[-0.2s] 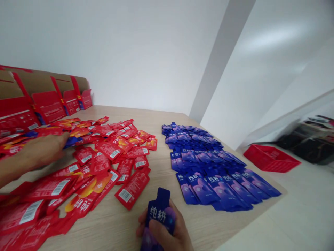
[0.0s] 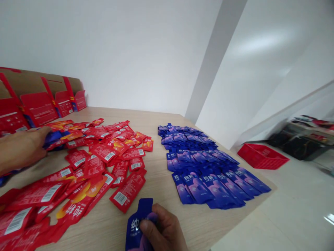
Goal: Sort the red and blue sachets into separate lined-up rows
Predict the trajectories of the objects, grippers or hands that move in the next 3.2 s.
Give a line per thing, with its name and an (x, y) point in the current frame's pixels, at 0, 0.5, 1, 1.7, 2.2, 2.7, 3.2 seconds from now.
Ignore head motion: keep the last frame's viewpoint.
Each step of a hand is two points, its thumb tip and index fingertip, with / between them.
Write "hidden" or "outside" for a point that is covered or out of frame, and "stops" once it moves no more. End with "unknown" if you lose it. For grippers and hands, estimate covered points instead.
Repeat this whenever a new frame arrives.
small stack of blue sachets: (141, 229) hidden hidden (187, 155) (185, 158) hidden hidden
fanned bunch of blue sachets: (67, 147) (83, 159) (128, 189) (135, 201) stops

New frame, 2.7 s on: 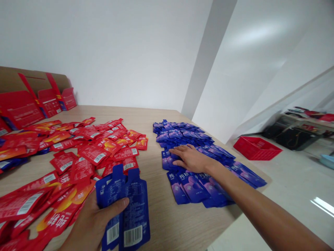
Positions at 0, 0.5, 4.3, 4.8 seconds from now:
blue sachet: hidden hidden (214, 142) (209, 148)
right hand: (172, 162)/(168, 152) (171, 170)/(169, 159) (216, 141)/(216, 145) (212, 145)/(215, 148)

